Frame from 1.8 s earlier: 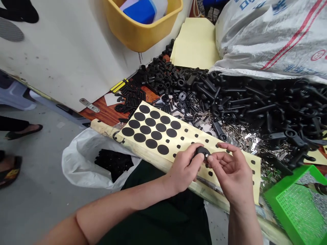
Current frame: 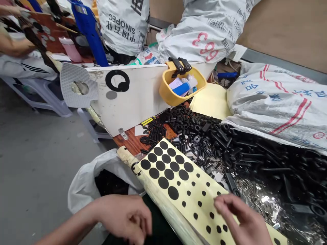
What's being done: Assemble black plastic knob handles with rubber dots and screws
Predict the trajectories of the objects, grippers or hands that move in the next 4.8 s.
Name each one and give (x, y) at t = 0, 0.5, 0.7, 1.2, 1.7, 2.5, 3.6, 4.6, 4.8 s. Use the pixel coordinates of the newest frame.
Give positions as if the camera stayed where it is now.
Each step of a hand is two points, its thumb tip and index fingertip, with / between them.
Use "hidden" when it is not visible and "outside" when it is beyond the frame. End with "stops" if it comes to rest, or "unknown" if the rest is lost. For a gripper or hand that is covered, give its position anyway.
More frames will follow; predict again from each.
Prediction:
small black coil spring: hidden hidden hidden hidden hidden (203, 199) (214, 229) (213, 227) (213, 226)
left hand: outside/(148, 240) outside outside/(211, 242) (189, 197)/(194, 199) (177, 184)/(182, 184) (184, 125)/(183, 121) (212, 235)/(216, 229) (212, 232)/(215, 226) (213, 234)/(214, 227)
right hand: (217, 199)/(214, 207) (209, 159)/(206, 159) (204, 155)/(204, 158) (191, 145)/(189, 146) (178, 139)/(175, 140) (210, 196)/(209, 194) (220, 230)/(217, 234) (217, 229)/(216, 236) (218, 230)/(216, 238)

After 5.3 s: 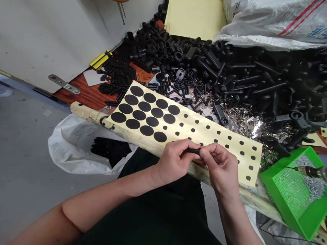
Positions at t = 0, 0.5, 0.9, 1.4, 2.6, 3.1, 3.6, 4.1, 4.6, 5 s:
small black coil spring: (199, 151) (200, 149) (195, 138) (186, 135) stops
black plastic cylindrical sleeve: (193, 150) (194, 148) (187, 138) (180, 135) stops
round black plastic knob cap: hidden hidden hidden hidden (229, 164) (229, 154) (222, 150) (219, 149) (217, 155) (224, 151)
thin silver metal clip: hidden hidden hidden hidden hidden (252, 130) (231, 148) (229, 151) (222, 156) (233, 152)
left hand: (196, 153)/(200, 151) (200, 154)/(201, 147) (190, 142)/(196, 139) (175, 136)/(184, 130) (237, 167)/(234, 159) (235, 152)/(232, 146) (225, 149)/(227, 142) (223, 143)/(226, 143) (221, 137)/(226, 153) (226, 149)/(232, 152)
right hand: (200, 149)/(201, 155) (201, 149)/(201, 151) (217, 140)/(217, 137) (210, 118)/(206, 115) (243, 120)/(245, 124) (254, 137)/(251, 132) (241, 155)/(238, 150) (240, 159)/(236, 156) (237, 162)/(230, 159) (244, 160)/(243, 157)

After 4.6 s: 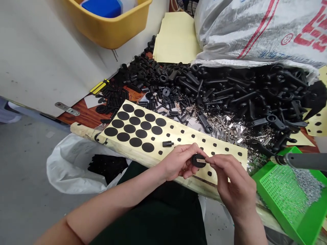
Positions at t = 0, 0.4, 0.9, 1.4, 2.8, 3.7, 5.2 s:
thin silver metal clip: (202, 161) (212, 156) (209, 161) (209, 161) (207, 160) stops
left hand: (199, 144)/(208, 158) (202, 154)/(211, 157) (206, 155)/(211, 159) (208, 155)/(209, 163) (209, 158)/(212, 161) (207, 161)/(210, 155) (208, 164)/(210, 156)
right hand: (215, 166)/(207, 163) (223, 163)/(220, 160) (220, 166)/(212, 162) (219, 166)/(212, 161) (211, 166)/(221, 157) (212, 164)/(210, 164) (210, 163)/(208, 162)

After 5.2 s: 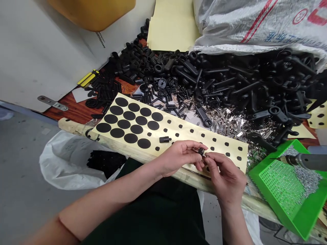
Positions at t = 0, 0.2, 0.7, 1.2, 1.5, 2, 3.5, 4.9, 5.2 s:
small black coil spring: (170, 139) (170, 139) (170, 139) (170, 139) (170, 139) (170, 139) (184, 144) hidden hidden
black plastic cylindrical sleeve: (164, 140) (164, 140) (164, 140) (164, 140) (164, 140) (164, 140) (177, 145) (186, 157) (185, 156)
round black plastic knob cap: (201, 153) (201, 153) (202, 153) (201, 152) (201, 154) (201, 154) (202, 149) (195, 157) (194, 155)
thin silver metal clip: (204, 157) (204, 156) (205, 155) (195, 150) (194, 151) (195, 151) (193, 150) hidden hidden
left hand: (206, 160)/(208, 151) (206, 161)/(208, 151) (206, 159)/(208, 151) (208, 159)/(207, 152) (209, 160)/(207, 153) (205, 157)/(206, 152) (185, 152)/(181, 143) (185, 158)/(191, 160) (185, 159)/(191, 161)
right hand: (208, 158)/(206, 157) (208, 159)/(206, 158) (207, 157)/(205, 157) (207, 156)/(204, 158) (205, 157)/(203, 161) (207, 160)/(204, 162) (206, 154)/(207, 155) (193, 162)/(195, 151) (190, 159)/(192, 152)

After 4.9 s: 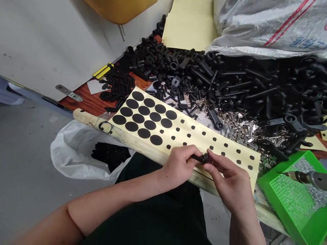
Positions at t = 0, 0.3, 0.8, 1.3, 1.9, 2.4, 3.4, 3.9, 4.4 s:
black plastic cylindrical sleeve: (198, 158) (197, 157) (197, 157) (197, 157) (196, 158) (198, 160) (211, 184) (241, 147) (244, 145)
round black plastic knob cap: (206, 159) (206, 156) (206, 159) (206, 160) (205, 160) (206, 160) (217, 181) (246, 148) (248, 145)
thin silver metal clip: hidden hidden (213, 162) (213, 162) hidden hidden (227, 182) hidden hidden
left hand: (195, 159)/(203, 161) (196, 159)/(202, 162) (202, 161)/(205, 159) (203, 163)/(204, 159) (199, 161)/(202, 161) (196, 160)/(202, 162) (221, 180)/(212, 185) (230, 107)/(232, 105) (255, 105)/(251, 104)
right hand: (205, 163)/(206, 152) (203, 160)/(202, 153) (205, 164)/(206, 151) (209, 166)/(208, 155) (206, 163)/(208, 161) (203, 161)/(207, 160) unknown

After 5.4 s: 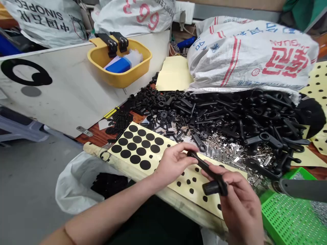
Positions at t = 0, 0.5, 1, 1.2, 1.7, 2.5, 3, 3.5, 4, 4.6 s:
black plastic cylindrical sleeve: (210, 188) (194, 209) (205, 173) (202, 173) (203, 172) hidden hidden hidden hidden hidden
round black plastic knob cap: (222, 186) (206, 211) (214, 176) (209, 175) (209, 174) (207, 174) (213, 183) (212, 186) (198, 184) (199, 188)
thin silver metal clip: hidden (213, 212) (218, 176) (213, 175) hidden hidden hidden hidden hidden hidden
black plastic lever arm with ring end: (201, 163) (188, 173) (185, 177) (191, 175) (198, 175) (201, 175) (208, 183) (208, 187) (195, 178) (198, 182)
left hand: (199, 160)/(200, 154) (188, 162)/(192, 162) (195, 175)/(194, 170) (202, 176)/(200, 173) (203, 179)/(204, 162) (205, 179)/(208, 166) (207, 189)/(215, 173) (208, 194)/(215, 174) (192, 180)/(205, 173) (196, 184)/(203, 179)
right hand: (224, 184)/(220, 183) (209, 205)/(206, 205) (216, 178)/(219, 177) (214, 180)/(215, 178) (211, 181)/(211, 176) (211, 183)/(211, 177) (216, 186)/(212, 176) (214, 187)/(210, 178) (202, 192)/(207, 179) (205, 194)/(206, 184)

